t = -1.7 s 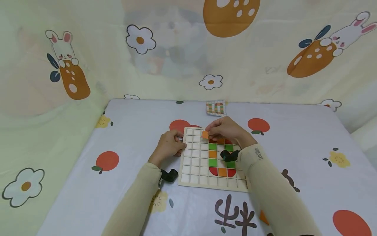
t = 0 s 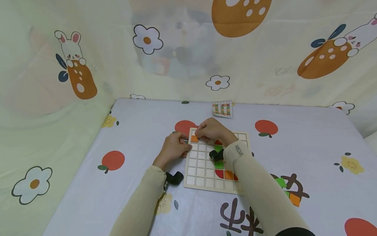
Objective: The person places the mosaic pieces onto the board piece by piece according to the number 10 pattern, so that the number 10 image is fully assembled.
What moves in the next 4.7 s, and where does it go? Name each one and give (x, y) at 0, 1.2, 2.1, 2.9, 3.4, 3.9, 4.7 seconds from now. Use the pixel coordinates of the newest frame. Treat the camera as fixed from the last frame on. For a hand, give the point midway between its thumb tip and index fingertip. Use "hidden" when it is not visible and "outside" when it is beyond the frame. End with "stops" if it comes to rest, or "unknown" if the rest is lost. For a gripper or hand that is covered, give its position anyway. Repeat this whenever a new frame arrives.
green square tile: hidden (281, 182) (271, 172) (228, 146) (214, 140) (207, 138) (204, 139)
right hand: (202, 134) (277, 169) (275, 169) (235, 142) (221, 136) (213, 133) (211, 135)

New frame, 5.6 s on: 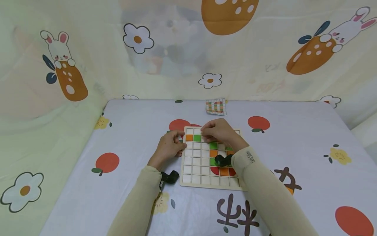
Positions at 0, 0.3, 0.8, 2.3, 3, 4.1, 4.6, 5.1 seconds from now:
orange square tile: (261, 186) (261, 186) (261, 186) (253, 174) (226, 154) (201, 143) (198, 144) (197, 144)
right hand: (208, 131) (226, 129) (261, 154) (257, 170) (232, 150) (208, 139) stops

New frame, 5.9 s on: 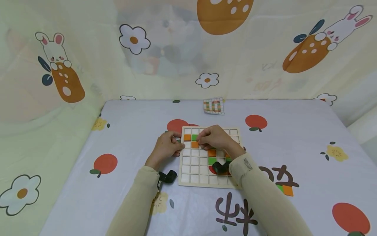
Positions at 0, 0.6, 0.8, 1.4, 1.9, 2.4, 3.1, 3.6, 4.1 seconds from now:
green square tile: (278, 189) (278, 189) (278, 189) (278, 189) (278, 188) (277, 188) (256, 177) (233, 166) (216, 158)
right hand: (203, 140) (240, 142) (262, 152) (287, 181) (280, 187) (280, 187) (260, 171) (239, 162) (224, 154)

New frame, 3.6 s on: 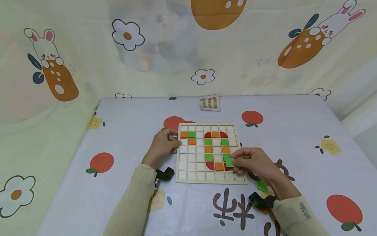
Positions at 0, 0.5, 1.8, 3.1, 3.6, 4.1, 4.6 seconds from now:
green square tile: (230, 162) (213, 155) (193, 148) stops
right hand: (236, 158) (220, 150) (201, 143) (207, 143) (254, 156) (286, 178) (286, 182)

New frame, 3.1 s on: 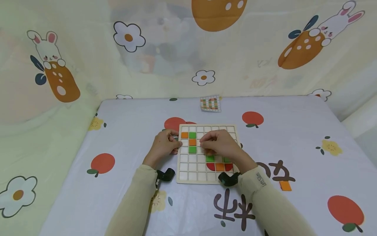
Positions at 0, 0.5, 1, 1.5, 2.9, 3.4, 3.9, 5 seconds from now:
orange square tile: (285, 186) (285, 186) (284, 185) (286, 185) (235, 167) (210, 160) (198, 156) (193, 156)
right hand: (207, 144) (254, 156) (287, 178) (287, 183) (241, 162) (218, 155) (206, 152) (200, 153)

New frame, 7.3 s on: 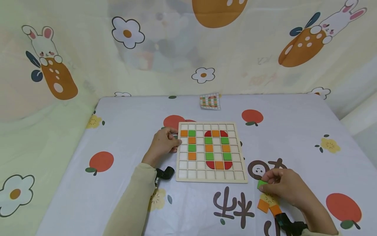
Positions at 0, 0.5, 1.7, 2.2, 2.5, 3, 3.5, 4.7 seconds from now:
green square tile: (262, 185) (246, 178) (198, 164) (193, 164) stops
right hand: (264, 182) (251, 174) (206, 160) (201, 160) (201, 160) (200, 159) (201, 160) (270, 200)

